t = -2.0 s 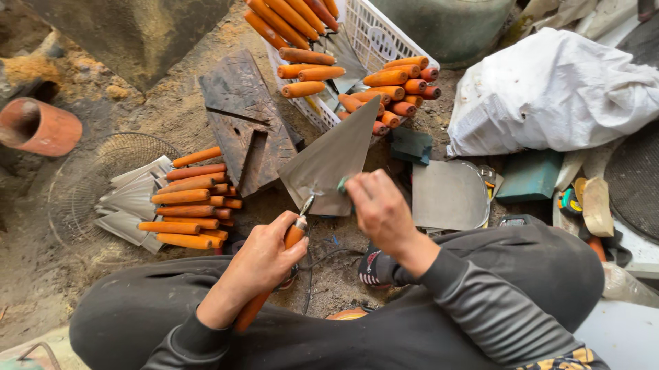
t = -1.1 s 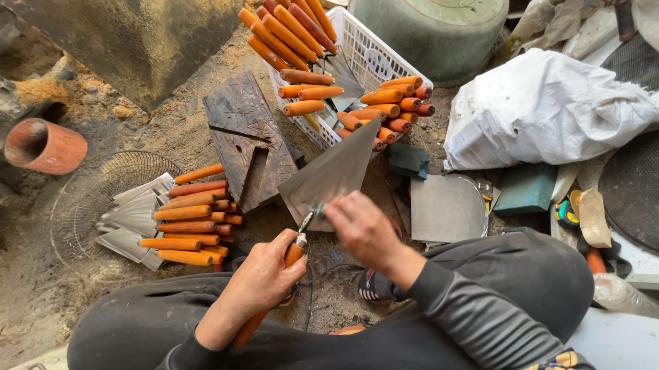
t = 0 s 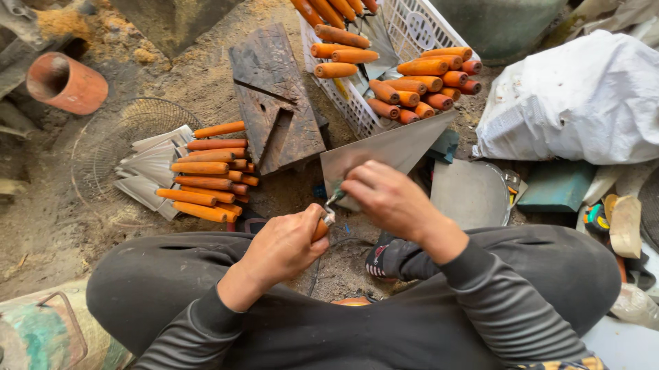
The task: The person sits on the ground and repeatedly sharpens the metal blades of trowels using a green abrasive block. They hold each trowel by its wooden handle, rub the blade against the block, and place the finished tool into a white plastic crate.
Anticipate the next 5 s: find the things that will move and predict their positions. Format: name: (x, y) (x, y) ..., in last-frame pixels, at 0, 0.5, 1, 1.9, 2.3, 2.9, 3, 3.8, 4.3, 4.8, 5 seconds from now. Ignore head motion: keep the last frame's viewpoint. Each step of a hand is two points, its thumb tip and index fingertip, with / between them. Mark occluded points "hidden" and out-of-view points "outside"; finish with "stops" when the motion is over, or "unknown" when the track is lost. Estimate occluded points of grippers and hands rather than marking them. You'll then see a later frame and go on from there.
steel trowel with orange wooden handle: (336, 187) (345, 171) (328, 167) (332, 169) (321, 111) (389, 43) (389, 46) (374, 37) (367, 16) stops
small green abrasive pad: (338, 191) (320, 195) (337, 195) (324, 190) (330, 195) hidden hidden hidden hidden hidden hidden
left hand: (326, 237)/(314, 221) (325, 233)/(318, 217) (320, 211)/(308, 198) (297, 188)/(310, 201) (299, 148)/(284, 147) (375, 39)/(369, 35) (372, 35)/(367, 33) (351, 47)/(345, 26) (352, 75)/(340, 41) (328, 61)/(317, 38) (345, 64)/(330, 36)
right hand: (357, 197)/(346, 185) (332, 201)/(324, 189) (344, 200)/(340, 192) (333, 208)/(329, 194) (337, 212)/(343, 204) (323, 213)/(330, 202) (323, 218)/(327, 204) (320, 213)/(326, 206) (322, 217)/(327, 208) (326, 215)/(329, 207) (328, 210)/(332, 204)

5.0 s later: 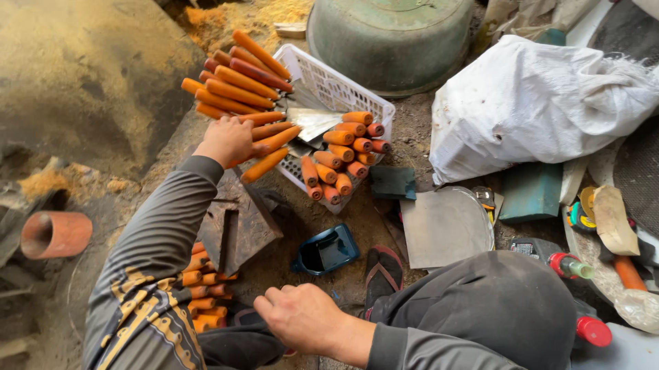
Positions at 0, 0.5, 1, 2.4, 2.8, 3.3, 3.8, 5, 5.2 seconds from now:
steel trowel with orange wooden handle: hidden hidden (158, 291) (169, 263) (222, 256) (282, 281) (287, 288) (276, 303) (290, 289)
small green abrasive pad: hidden (268, 322) (286, 271) (306, 273) (282, 280) (283, 244) (292, 230) (246, 286) (278, 236)
left hand: (268, 148)/(248, 128) (151, 264)/(130, 272) (166, 277)/(178, 288) (197, 286)/(205, 294) (247, 291)/(244, 294) (291, 326)/(287, 323) (290, 336)/(288, 332) (285, 331)/(282, 333) (287, 334)/(283, 335)
right hand: (271, 318)/(272, 311) (275, 330)/(279, 323) (290, 273)/(291, 265) (310, 276)/(312, 264) (290, 287)/(289, 271) (294, 247)/(288, 237) (301, 233)/(299, 225) (259, 287)/(252, 283) (285, 237)/(285, 231)

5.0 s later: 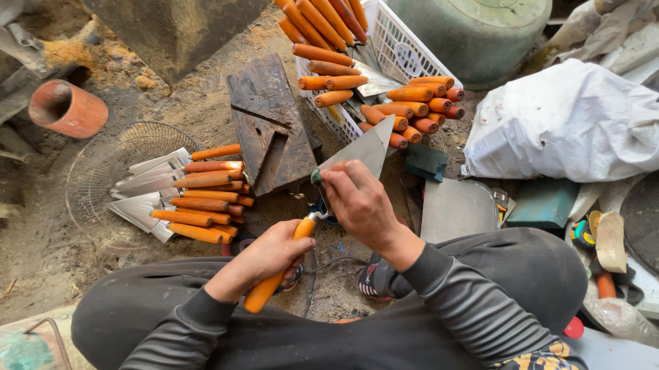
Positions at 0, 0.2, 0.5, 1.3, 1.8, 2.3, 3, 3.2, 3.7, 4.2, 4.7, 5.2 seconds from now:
steel trowel with orange wooden handle: (317, 214) (334, 207) (321, 219) (319, 195) (333, 210) (314, 193) (320, 186) (321, 205) (333, 204) (338, 211) (339, 213) (318, 191)
small green abrasive pad: (317, 177) (358, 145) (321, 176) (335, 194) (407, 114) (335, 194) (318, 201) (319, 189) (345, 174) (380, 139) (430, 123) (332, 183)
left hand: (314, 243)/(309, 245) (316, 246)/(309, 247) (317, 245)/(309, 248) (307, 238)/(301, 239) (311, 247)/(303, 248) (303, 235)/(296, 235) (307, 241)/(302, 242) (311, 247)/(305, 248) (315, 247)/(305, 248) (315, 251)/(305, 252) (315, 244)/(305, 244) (319, 237)/(307, 234)
right hand: (326, 183)/(326, 175) (363, 149)/(366, 143) (330, 186)/(332, 178) (348, 204)/(345, 193) (412, 122)/(413, 112) (343, 203)/(341, 192) (330, 206)/(325, 196) (334, 194)/(331, 185) (355, 182)/(356, 175) (386, 148)/(386, 141) (436, 121)/(440, 120) (341, 189)/(338, 177)

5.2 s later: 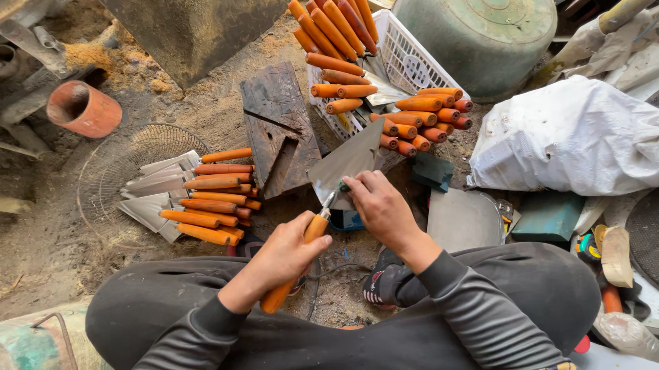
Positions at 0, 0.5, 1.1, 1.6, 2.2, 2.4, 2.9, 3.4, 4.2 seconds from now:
steel trowel with orange wooden handle: (328, 194) (334, 203) (328, 197) (327, 190) (330, 195) (331, 190) (339, 195) (340, 208) (344, 210)
small green abrasive pad: (343, 186) (333, 191) (335, 199) (332, 202) (342, 190) (341, 199) (364, 173) (349, 176) (398, 147)
left hand: (329, 239)/(316, 236) (333, 252)/(320, 242) (327, 241)/(317, 233) (325, 238)/(314, 229) (328, 240)/(315, 233) (326, 241)/(315, 234) (326, 249)/(315, 241) (327, 255)/(316, 246) (331, 257)/(321, 246)
right hand: (352, 193)/(349, 180) (346, 197)/(343, 187) (339, 210)/(338, 200) (339, 210)/(336, 198) (353, 196)/(349, 184) (349, 208)/(346, 197) (375, 184)/(369, 172) (361, 183)/(357, 173) (403, 152)/(406, 148)

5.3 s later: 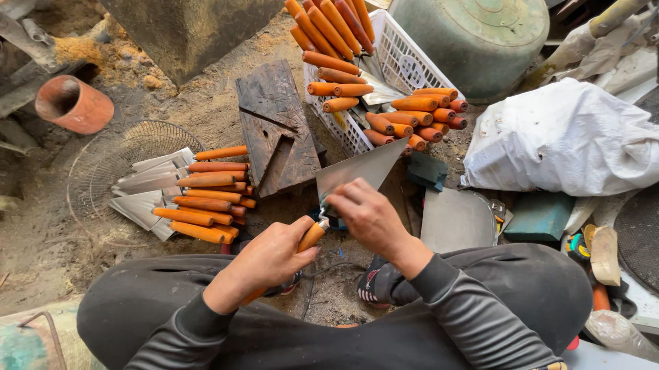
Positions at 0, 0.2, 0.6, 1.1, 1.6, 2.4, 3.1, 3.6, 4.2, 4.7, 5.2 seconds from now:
steel trowel with orange wooden handle: (324, 203) (328, 191) (338, 201) (330, 192) (327, 192) (327, 183) (313, 186) (324, 175) (324, 178) (362, 81) (358, 71)
small green abrasive pad: (325, 203) (316, 209) (380, 148) (353, 167) (320, 199) (323, 200) (331, 204) (364, 182) (407, 154) (469, 135) (479, 125)
left hand: (318, 250)/(309, 235) (319, 252)/(309, 237) (324, 251)/(315, 236) (320, 245)/(310, 229) (309, 240)/(307, 223) (319, 232)/(308, 225) (300, 205)/(303, 219) (322, 222)/(307, 222) (317, 226)/(299, 217) (361, 89)/(345, 84) (360, 69)/(353, 57)
right hand: (344, 206)/(333, 195) (334, 213)/(324, 203) (387, 156)/(389, 153) (361, 177)/(361, 166) (334, 204)/(327, 190) (332, 210)/(327, 192) (332, 216)/(333, 203) (325, 214)/(325, 204) (410, 156)/(413, 147) (472, 146)/(483, 133) (480, 137)/(491, 125)

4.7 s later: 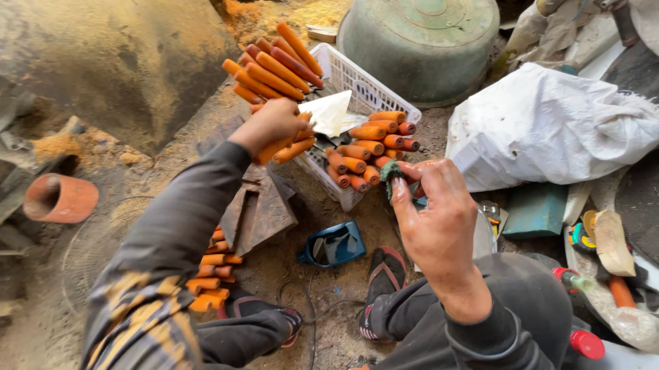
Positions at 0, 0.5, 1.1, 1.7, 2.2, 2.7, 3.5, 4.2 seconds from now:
steel trowel with orange wooden handle: (309, 116) (314, 100) hidden hidden hidden hidden hidden hidden
steel trowel with orange wooden handle: (137, 282) (137, 282) (128, 285) (119, 287) (77, 255) (208, 226) (297, 245) (298, 249)
small green abrasive pad: (391, 173) (405, 157) (396, 167) (304, 212) (304, 212) (313, 212) (317, 196) (341, 177)
left hand: (308, 124)/(295, 122) (314, 98)/(306, 87) (277, 115)/(261, 87) (137, 267)/(140, 280) (106, 240)/(101, 248) (222, 245)/(215, 247) (309, 295)/(294, 296) (305, 302)/(291, 299)
right hand: (398, 183)/(404, 168) (409, 169)/(418, 154) (406, 173)/(409, 160) (310, 219)/(312, 204) (310, 221)/(308, 202) (319, 218)/(318, 198) (326, 200)/(324, 190) (346, 185)/(348, 178)

